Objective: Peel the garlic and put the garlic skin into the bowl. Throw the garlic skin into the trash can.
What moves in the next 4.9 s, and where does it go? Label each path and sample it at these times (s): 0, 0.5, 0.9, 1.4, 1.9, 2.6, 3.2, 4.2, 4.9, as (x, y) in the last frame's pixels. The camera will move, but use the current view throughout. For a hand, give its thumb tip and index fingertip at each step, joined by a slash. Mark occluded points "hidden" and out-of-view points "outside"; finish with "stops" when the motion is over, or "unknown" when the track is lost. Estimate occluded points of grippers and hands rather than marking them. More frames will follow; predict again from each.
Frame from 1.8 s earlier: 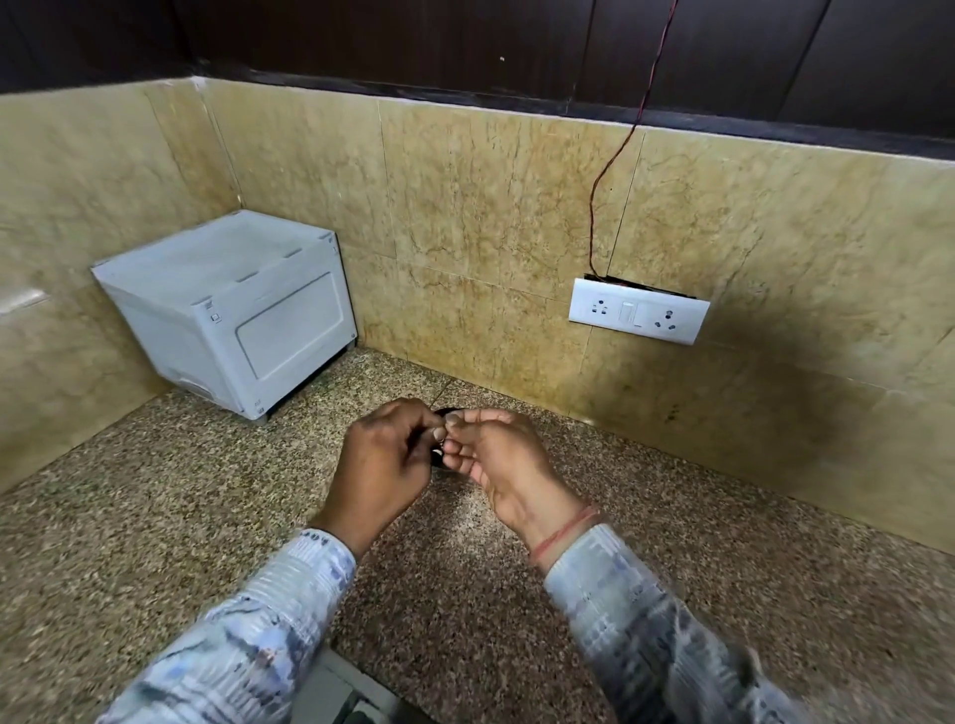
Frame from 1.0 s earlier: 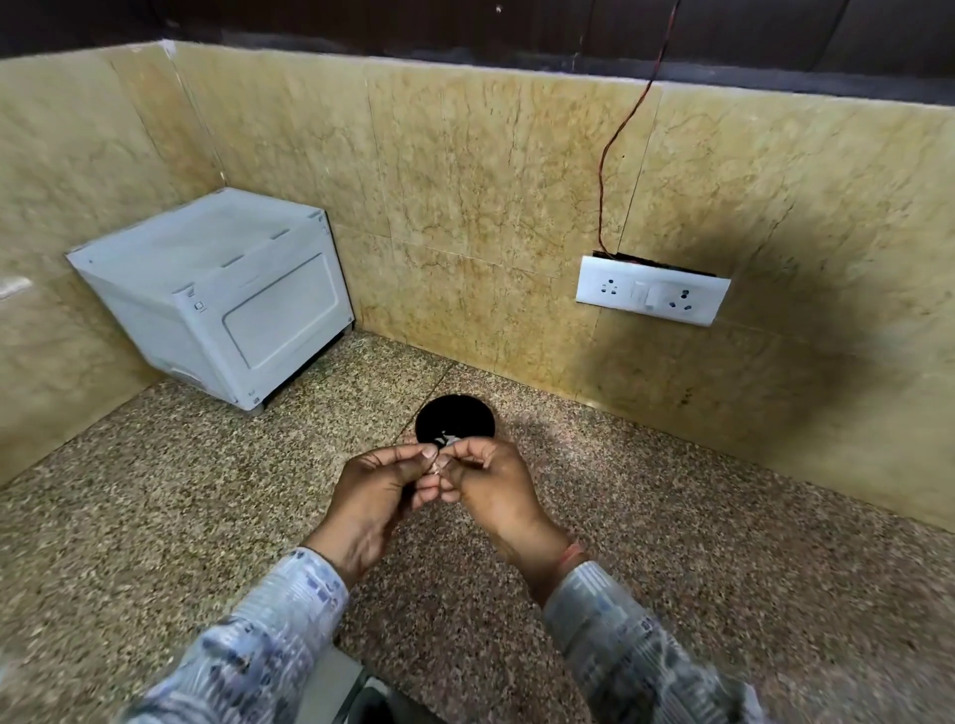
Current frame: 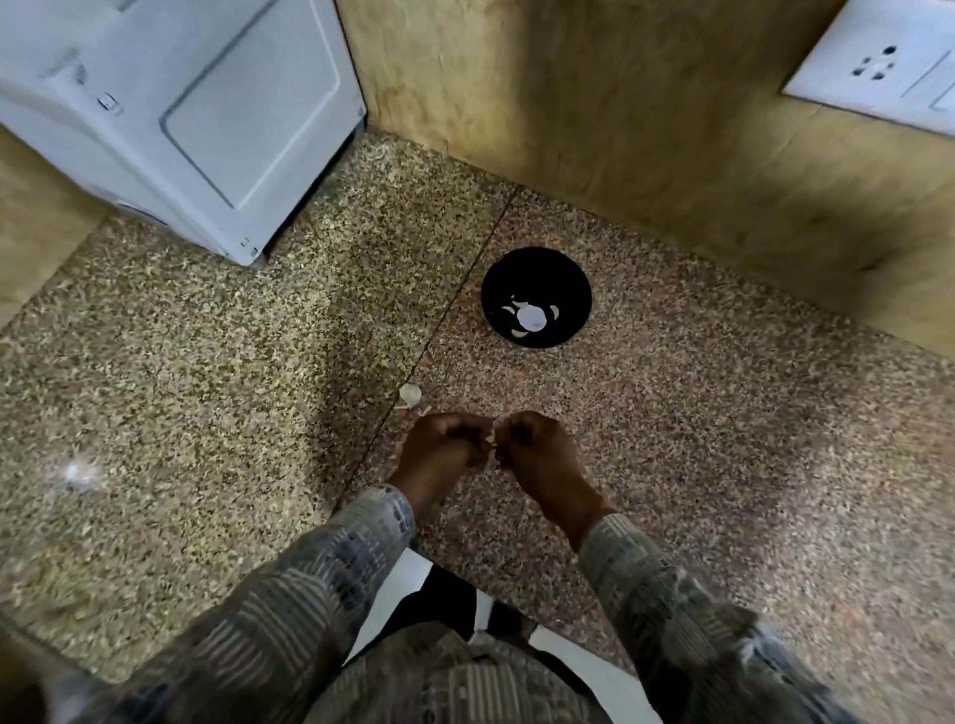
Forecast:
garlic clove: (491, 439) (473, 441) (482, 440) (494, 428) (507, 406) stops
bits of garlic skin: hidden hidden hidden (491, 446) (495, 450) hidden hidden outside outside
left hand: (476, 450)/(487, 433) (461, 444)/(468, 443) (474, 438)/(480, 438) (483, 437)/(489, 426) (476, 434)/(478, 448) (449, 468)/(457, 457) (448, 500)/(452, 487) outside outside
right hand: (501, 435)/(498, 442) (501, 442)/(495, 445) (493, 445)/(489, 439) (504, 423)/(491, 437) (514, 399)/(513, 424) (494, 472)/(472, 434) (512, 507)/(503, 511) outside outside

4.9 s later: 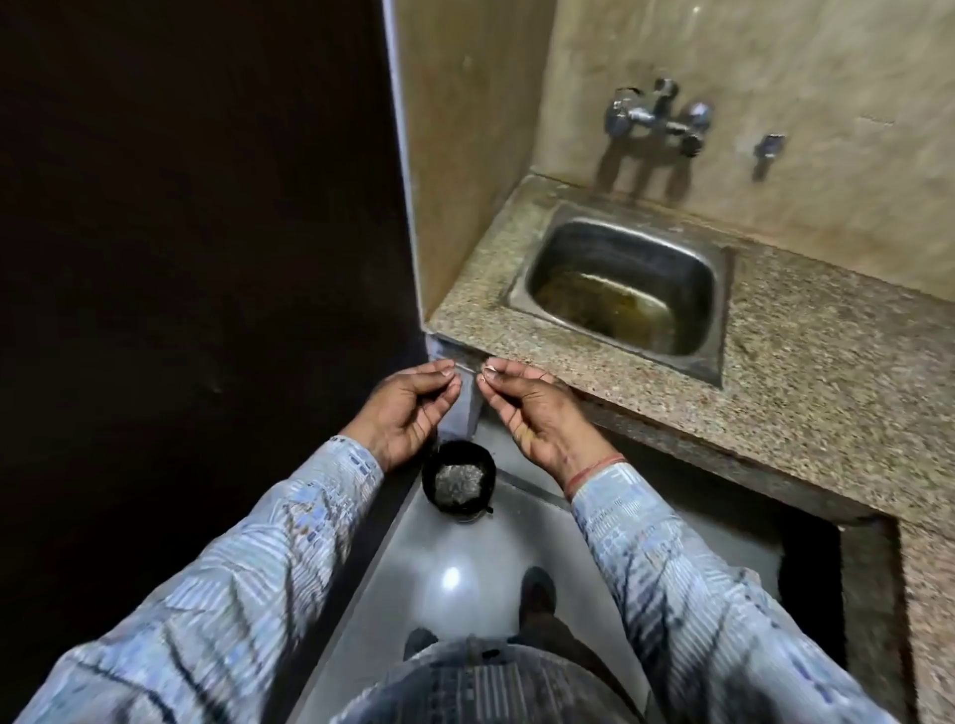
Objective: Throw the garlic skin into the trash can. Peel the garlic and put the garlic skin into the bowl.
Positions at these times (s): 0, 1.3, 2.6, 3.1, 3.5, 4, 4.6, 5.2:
bits of garlic skin: (486, 370) (452, 482) hidden hidden hidden hidden hidden hidden
left hand: (450, 381)/(452, 368) (449, 482)/(448, 483) (477, 427)/(458, 373) (661, 445)/(681, 354) outside outside outside outside
right hand: (488, 384)/(490, 368) (456, 481)/(458, 483) (485, 426)/(499, 376) (694, 476)/(762, 398) outside outside outside outside

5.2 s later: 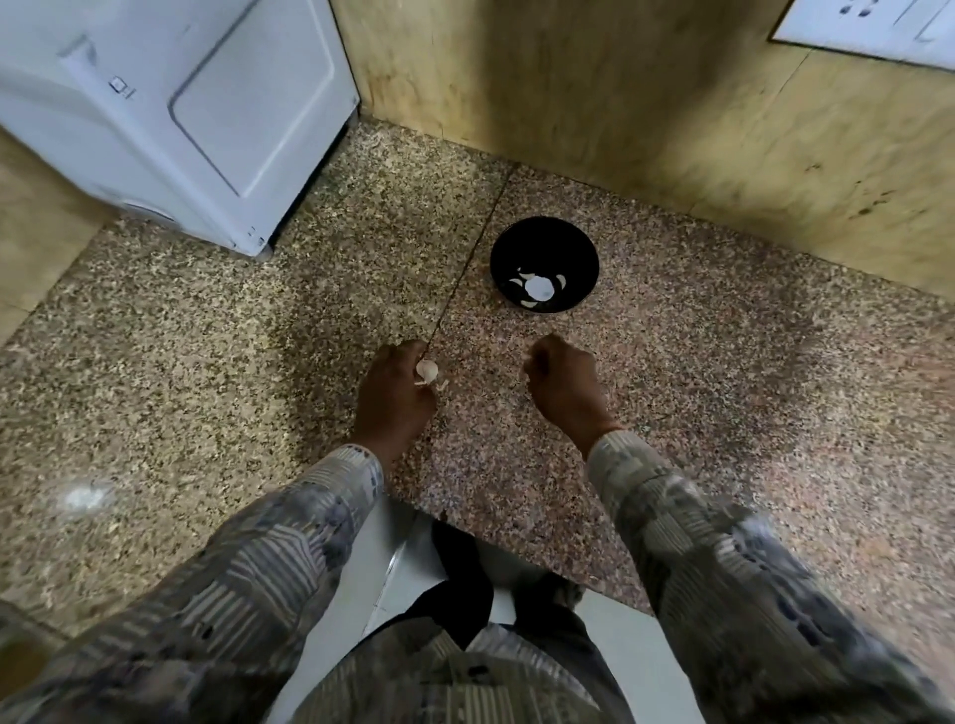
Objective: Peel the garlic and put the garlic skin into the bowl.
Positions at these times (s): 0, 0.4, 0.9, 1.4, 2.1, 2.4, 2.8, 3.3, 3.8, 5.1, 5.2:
garlic bulb: (427, 370) (436, 377) (488, 390) (495, 399) (496, 400) (498, 399) (500, 411) (508, 414) (505, 410) (452, 396) (452, 396)
garlic clove: (528, 360) (532, 303) stops
left hand: (427, 394)/(423, 351) (427, 379)/(441, 366) (486, 394)/(493, 378) (490, 405)/(495, 391) (490, 405)/(503, 392) (508, 412)/(519, 398) (508, 423)/(522, 404) (511, 422)/(528, 408) (506, 415)/(521, 404) (508, 425)/(511, 422) (508, 426)/(512, 424)
right hand: (532, 360)/(534, 364) (542, 341)/(541, 330) (493, 400)/(495, 382) (503, 414)/(510, 401) (506, 411)/(511, 399) (507, 412)/(509, 412) (502, 418)/(508, 414) (513, 419)/(520, 414) (513, 427)/(517, 407) (529, 425)/(526, 422) (529, 423)/(529, 419)

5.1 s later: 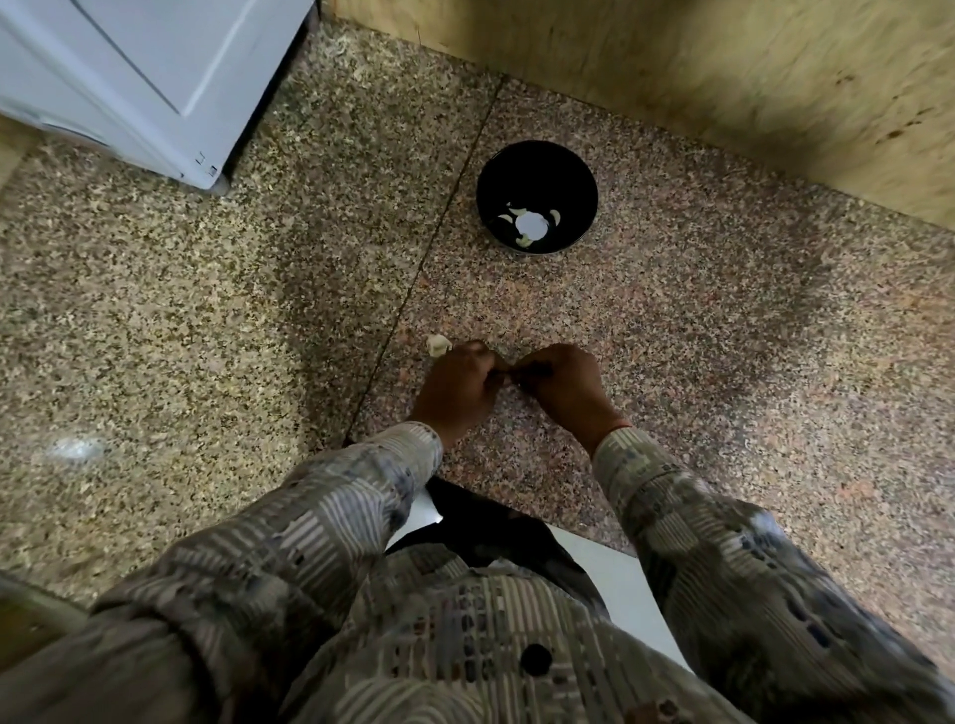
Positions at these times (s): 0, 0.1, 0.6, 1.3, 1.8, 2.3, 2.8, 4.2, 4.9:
garlic clove: (507, 369) (511, 373) (512, 372) (531, 355) (570, 332) (561, 309) (586, 317) (526, 372) (527, 307)
left hand: (497, 376)/(501, 373) (498, 376)/(502, 374) (499, 374)/(503, 376) (523, 362)/(537, 362) (569, 339)/(579, 345) (569, 336)/(574, 317) (582, 333)/(595, 325) (514, 355)/(526, 366) (481, 393)/(469, 392)
right hand: (520, 375)/(517, 373) (520, 373)/(520, 369) (518, 369)/(521, 366) (548, 371)/(544, 361) (596, 352)/(592, 342) (586, 343)/(591, 334) (615, 341)/(607, 325) (534, 375)/(530, 372) (549, 395)/(538, 383)

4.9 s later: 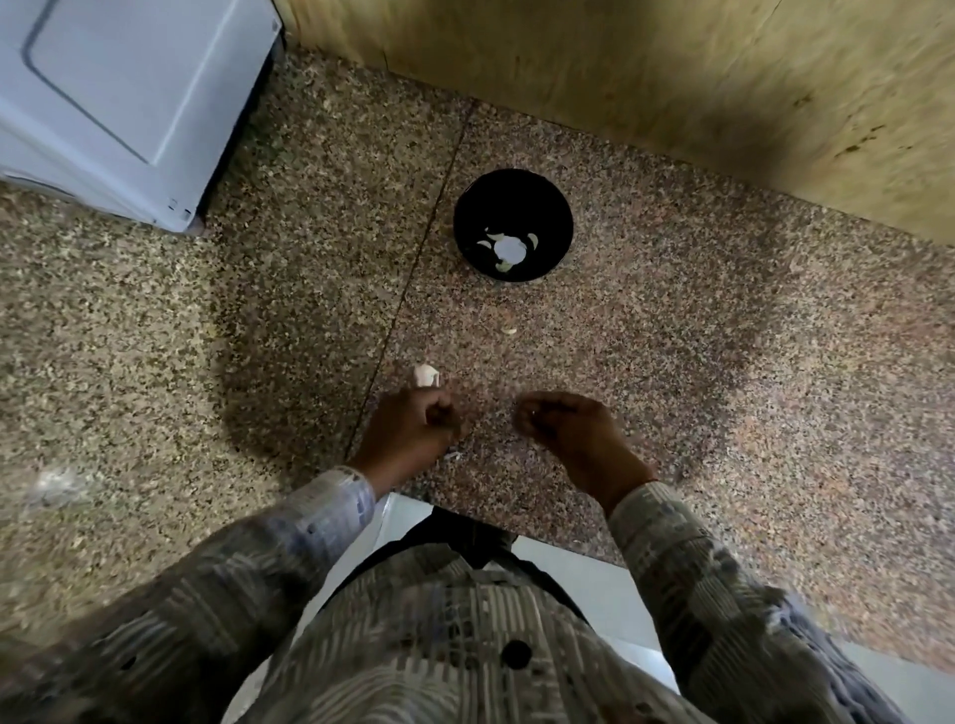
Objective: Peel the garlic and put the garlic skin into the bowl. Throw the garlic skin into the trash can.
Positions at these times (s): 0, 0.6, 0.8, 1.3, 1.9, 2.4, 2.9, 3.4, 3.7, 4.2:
bits of garlic skin: (531, 411) (494, 406) (461, 399) (401, 551) outside outside hidden hidden hidden hidden
left hand: (470, 423)/(458, 422) (458, 437)/(465, 429) (449, 408)/(452, 401) (383, 587)/(369, 585) outside outside outside outside outside outside
right hand: (536, 418)/(525, 407) (500, 412)/(488, 398) (484, 407)/(469, 393) (417, 550)/(393, 541) outside outside outside outside outside outside

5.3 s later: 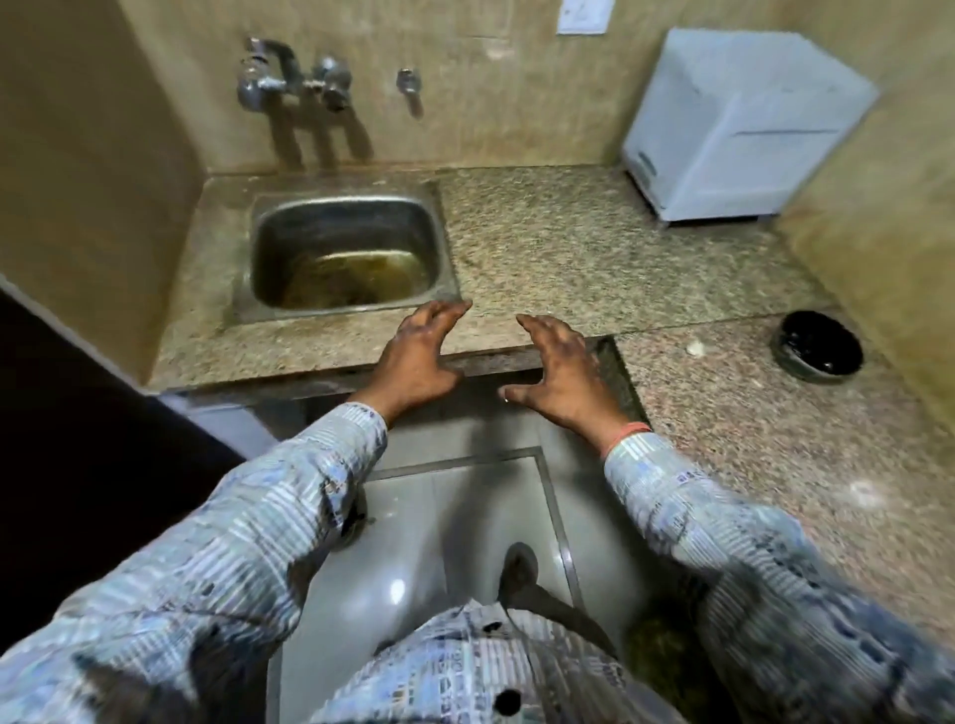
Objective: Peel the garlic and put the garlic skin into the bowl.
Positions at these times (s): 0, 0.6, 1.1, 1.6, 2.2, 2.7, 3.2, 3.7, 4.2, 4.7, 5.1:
garlic bulb: (695, 348) (695, 348) (701, 348) (706, 348) (720, 355) (739, 367) (733, 367) (719, 348) (704, 344) (687, 339) (687, 339)
garlic clove: (768, 382) (768, 382) (768, 382) (764, 383) (806, 344) (795, 342) stops
garlic clove: hidden hidden hidden hidden hidden hidden hidden (738, 373) (730, 385) (725, 388) (726, 392)
left hand: (467, 376)/(475, 301) (694, 365)/(721, 311) (751, 375)/(774, 330) (710, 345)/(722, 331) (722, 359)/(731, 350) (745, 368)/(748, 365) (734, 367)/(737, 365) (724, 347)/(720, 347) (730, 359)/(742, 360) (720, 384)/(722, 388) (717, 384)/(719, 388)
right hand: (508, 391)/(531, 315) (730, 386)/(767, 342) (795, 395)/(810, 387) (767, 386)/(765, 387) (816, 337)/(812, 338) (747, 368)/(753, 364) (745, 370)/(748, 365) (738, 384)/(740, 375) (733, 393)/(730, 388) (730, 394)/(725, 390) (728, 395)/(732, 401)

